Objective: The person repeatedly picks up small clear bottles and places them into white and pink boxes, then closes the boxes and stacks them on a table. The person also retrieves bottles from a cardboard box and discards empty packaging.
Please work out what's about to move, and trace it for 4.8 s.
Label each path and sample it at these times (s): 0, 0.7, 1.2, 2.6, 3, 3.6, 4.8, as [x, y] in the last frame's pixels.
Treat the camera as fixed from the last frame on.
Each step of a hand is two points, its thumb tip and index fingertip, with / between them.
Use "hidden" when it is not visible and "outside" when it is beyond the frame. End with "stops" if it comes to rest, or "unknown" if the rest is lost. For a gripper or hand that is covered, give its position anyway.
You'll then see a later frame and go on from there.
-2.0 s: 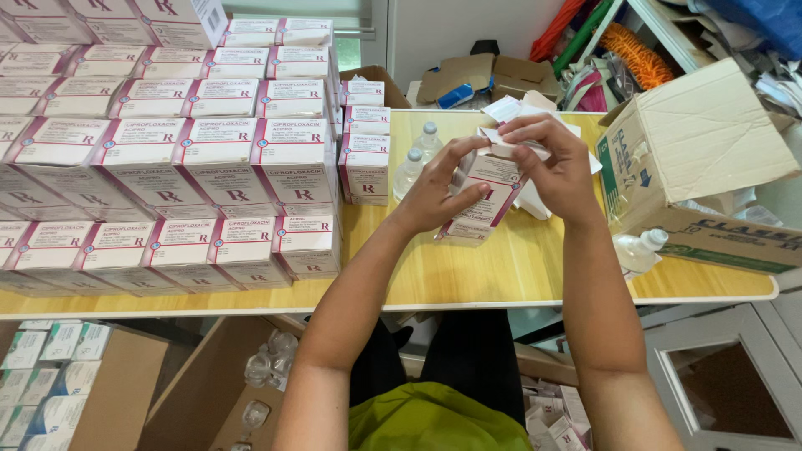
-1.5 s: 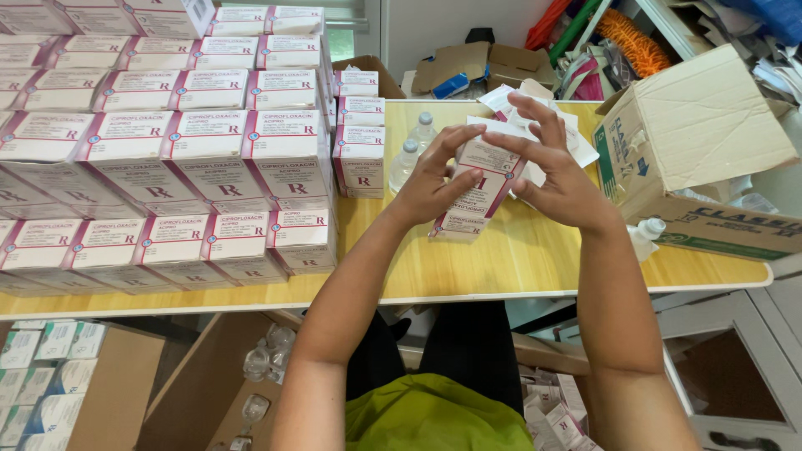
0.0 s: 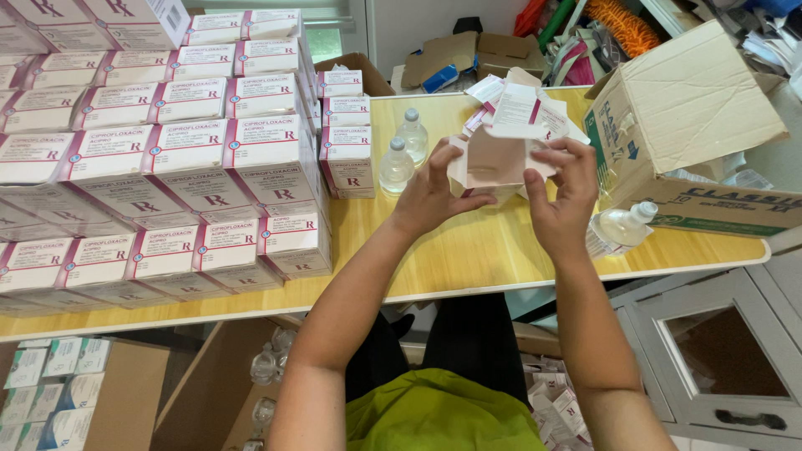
white and pink medicine box: [496, 163] [507, 171] [499, 196] [494, 210] [489, 223] [487, 220] [494, 224]
small clear bottle: [622, 228] [622, 228] [622, 228] [548, 191] [504, 193] [502, 196] [500, 223]
left hand: [493, 202]/[461, 148] [488, 190]/[464, 144] [491, 220]/[495, 157] [488, 230]/[492, 168] [484, 230]/[488, 168] [481, 231]/[492, 167] [489, 247]/[508, 181]
right hand: [527, 170]/[538, 149] [504, 195]/[530, 145] [506, 216]/[525, 158] [537, 219]/[563, 164] [507, 224]/[505, 162] [519, 219]/[497, 173] [513, 236]/[510, 222]

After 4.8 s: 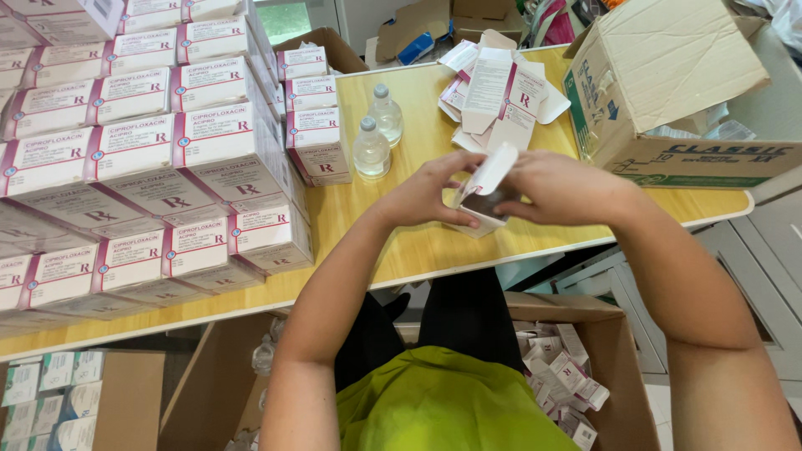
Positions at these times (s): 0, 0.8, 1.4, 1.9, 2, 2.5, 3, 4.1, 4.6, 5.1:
white and pink medicine box: [480, 203] [483, 212] [488, 209] [487, 206] [488, 206] [482, 205] [477, 199] [495, 180] [484, 178] [492, 178]
left hand: [476, 227]/[492, 156] [470, 251]/[488, 172] [467, 246]/[486, 167] [468, 244]/[483, 161] [467, 247]/[485, 162] [469, 247]/[489, 165] [469, 246]/[484, 157] [481, 198]/[487, 164] [478, 195]/[464, 144] [481, 200]/[479, 158]
right hand: [500, 214]/[496, 200] [505, 234]/[494, 227] [558, 241]/[490, 230] [547, 228]/[491, 220] [551, 225]/[503, 216] [517, 229]/[497, 220] [505, 218]/[480, 209] [515, 194]/[512, 172] [506, 171]/[506, 164] [505, 200]/[506, 178]

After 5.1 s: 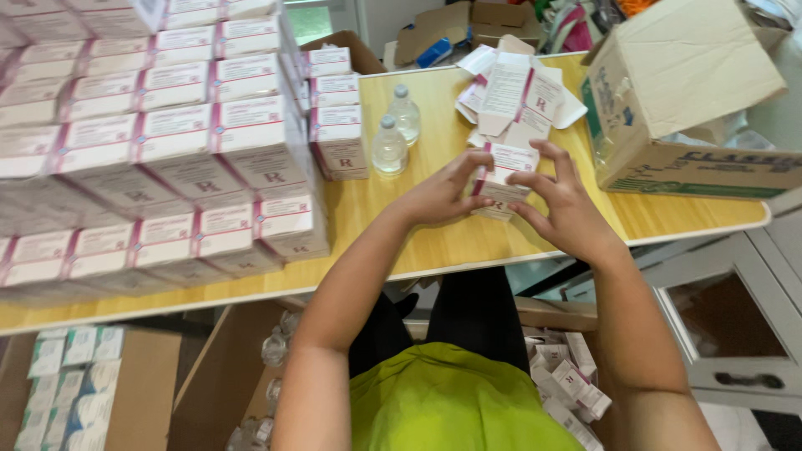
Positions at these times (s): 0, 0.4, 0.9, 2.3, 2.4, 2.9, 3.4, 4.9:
white and pink medicine box: [505, 179] [469, 67] outside outside stops
white and pink medicine box: [520, 95] [520, 95] [520, 95] [520, 95] [541, 112] [571, 69] [546, 103] [504, 100]
left hand: [493, 202]/[493, 161] [431, 147]/[405, 81] outside [498, 146]/[490, 112] [511, 152]/[498, 111] [541, 167]/[531, 83] [540, 150]/[506, 76] [520, 145]/[482, 97]
right hand: [518, 203]/[520, 181] [484, 122]/[512, 65] outside [565, 119]/[572, 105] [560, 129]/[574, 112] [590, 103]/[593, 88] [571, 145]/[583, 79] [536, 137]/[555, 93]

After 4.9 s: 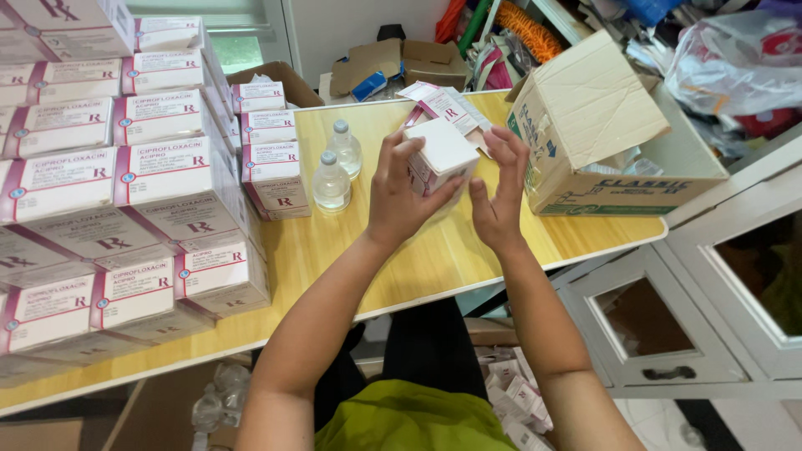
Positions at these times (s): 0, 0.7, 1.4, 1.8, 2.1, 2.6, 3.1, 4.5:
white and pink medicine box: [440, 160] [485, 201] [485, 208] [477, 178] stops
small clear bottle: [331, 183] [331, 183] [331, 183] [349, 187] [363, 190] [426, 210] [430, 229] [429, 242]
folded paper leaflet: hidden hidden hidden hidden hidden [602, 232] [455, 222] [466, 240]
left hand: [459, 182]/[418, 138] [482, 216]/[452, 162] [470, 247]/[468, 187] [342, 157]/[339, 136] [354, 176]/[369, 167] [434, 208]/[432, 187] [427, 227]/[433, 206] [433, 249]/[438, 229]
right hand: [473, 177]/[487, 133] [556, 222]/[559, 190] [592, 151]/[595, 145] [595, 154]/[596, 144] [634, 123]/[634, 109] [630, 223]/[658, 204] [465, 220]/[479, 211] [473, 233]/[479, 220]

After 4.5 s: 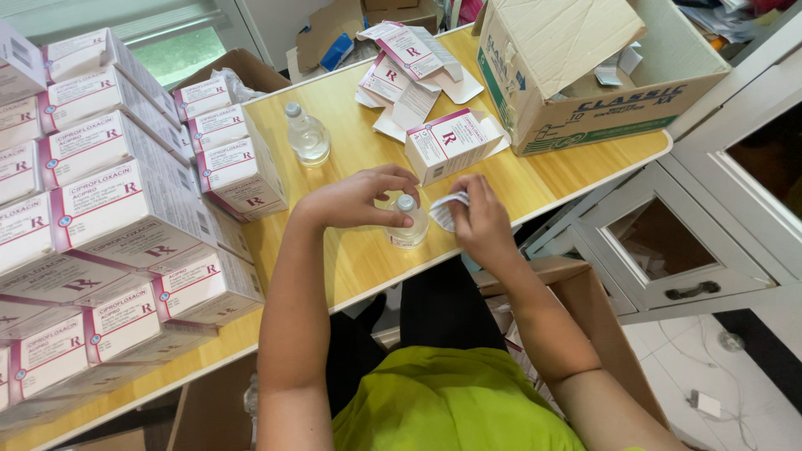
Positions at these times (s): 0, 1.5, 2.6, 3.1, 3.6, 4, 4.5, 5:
small clear bottle: [406, 220] [407, 218] [408, 214] [405, 211] [404, 212] [415, 215] [437, 215] [471, 205]
folded paper leaflet: [447, 209] hidden [454, 200] [405, 146] [428, 206] [446, 211] [451, 235] [465, 228]
left hand: [410, 227]/[415, 204] [411, 224]/[419, 199] [416, 216]/[403, 143] [407, 175]/[397, 116] [396, 232]/[398, 190] [392, 224]/[390, 200] [428, 241]/[401, 214] [469, 163]/[483, 110]
right hand: [453, 201]/[456, 186] [453, 265]/[454, 256] [468, 212]/[451, 196] [435, 182]/[428, 167] [427, 231]/[434, 217] [443, 223]/[445, 195] [430, 242]/[460, 187] [460, 231]/[488, 185]

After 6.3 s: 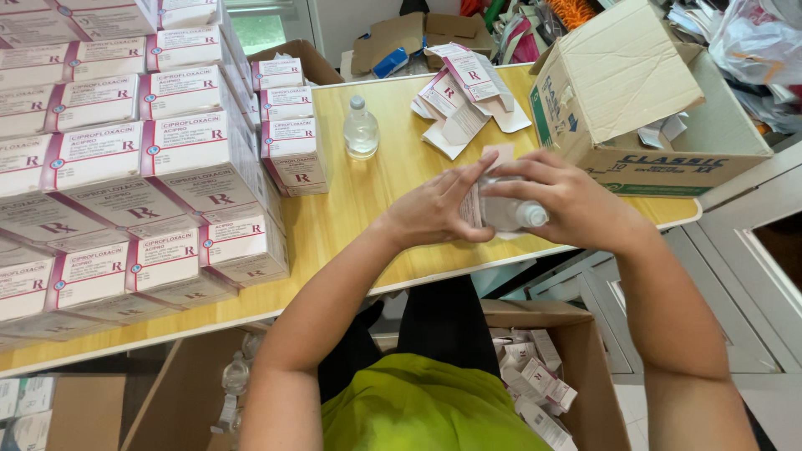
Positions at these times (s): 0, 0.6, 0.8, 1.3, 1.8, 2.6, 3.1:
small clear bottle: [511, 213] [493, 214] [485, 215] hidden hidden [472, 213] [483, 214]
left hand: [474, 224]/[487, 232] [466, 233]/[484, 205] [465, 231]/[479, 205] [476, 226]/[472, 172] [465, 233]/[474, 180] stops
right hand: [520, 225]/[491, 189] [496, 235]/[477, 195] [493, 232]/[479, 198] [485, 217]/[474, 201] [478, 225]/[468, 208] [489, 237]/[476, 225] [514, 252]/[495, 243]

